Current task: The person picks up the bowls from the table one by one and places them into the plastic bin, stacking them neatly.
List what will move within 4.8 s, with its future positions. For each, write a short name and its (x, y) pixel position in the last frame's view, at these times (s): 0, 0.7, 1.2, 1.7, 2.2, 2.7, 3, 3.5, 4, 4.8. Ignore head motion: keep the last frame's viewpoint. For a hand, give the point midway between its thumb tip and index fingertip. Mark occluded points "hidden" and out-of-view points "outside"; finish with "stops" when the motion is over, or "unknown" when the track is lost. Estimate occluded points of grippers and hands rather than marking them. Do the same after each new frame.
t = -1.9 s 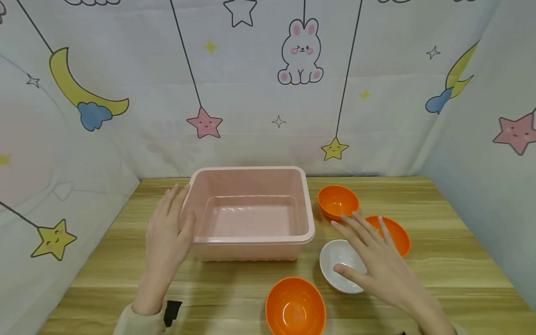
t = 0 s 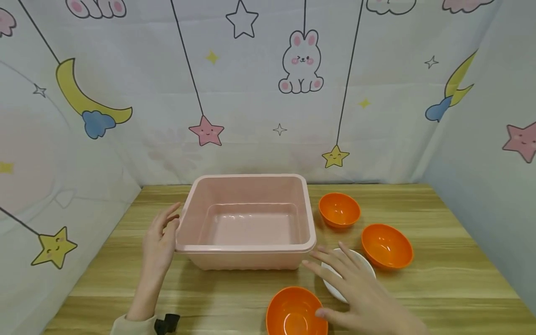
right hand: (304, 283) (294, 302) (289, 312) (285, 315) (280, 316) (278, 318) (276, 319) (273, 318) stops

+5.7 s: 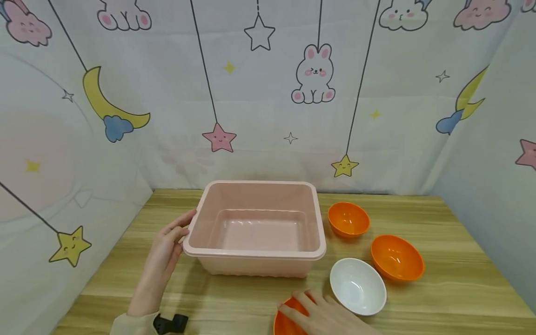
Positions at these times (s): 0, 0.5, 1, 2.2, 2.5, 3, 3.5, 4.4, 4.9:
orange bowl: (303, 325) (305, 322) (305, 318) (298, 316) (294, 313) (288, 308) (284, 302) (281, 276) (273, 252)
right hand: (277, 324) (279, 322) (281, 320) (273, 318) (271, 316) (263, 314) (258, 310) (266, 282) (259, 256)

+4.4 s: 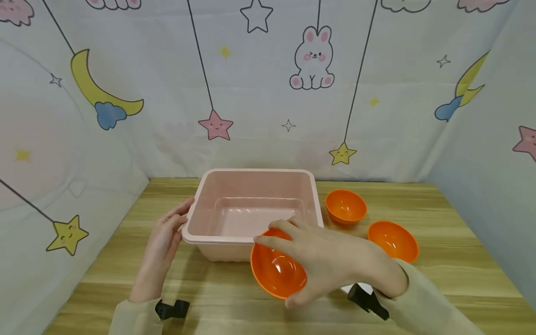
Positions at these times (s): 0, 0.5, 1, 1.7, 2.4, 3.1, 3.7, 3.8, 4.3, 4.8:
orange bowl: (281, 264) (273, 241) (260, 220) (247, 209) (237, 200) (239, 199) (236, 200) (236, 201) (235, 203) (233, 208)
right hand: (266, 270) (259, 245) (248, 223) (235, 212) (226, 203) (228, 203) (226, 204) (225, 205) (224, 206) (222, 210)

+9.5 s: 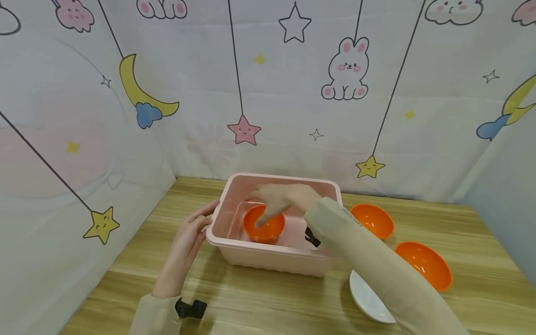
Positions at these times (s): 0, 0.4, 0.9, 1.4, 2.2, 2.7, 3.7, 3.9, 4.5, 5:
right hand: (246, 212) (246, 209) (249, 209) (256, 212) (267, 211) (274, 214) (290, 228) (294, 230) (307, 238) (317, 247)

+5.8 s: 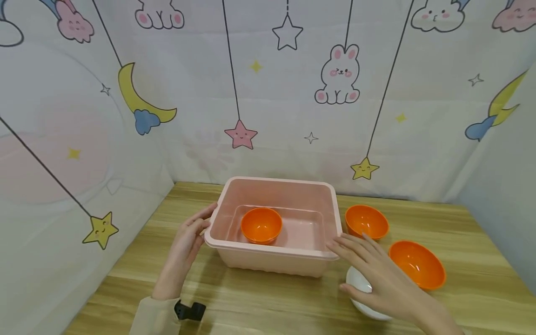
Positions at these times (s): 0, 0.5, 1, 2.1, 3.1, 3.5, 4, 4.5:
right hand: (328, 262) (335, 271) (344, 276) (346, 289) (344, 286) (345, 285) (346, 286) (346, 289)

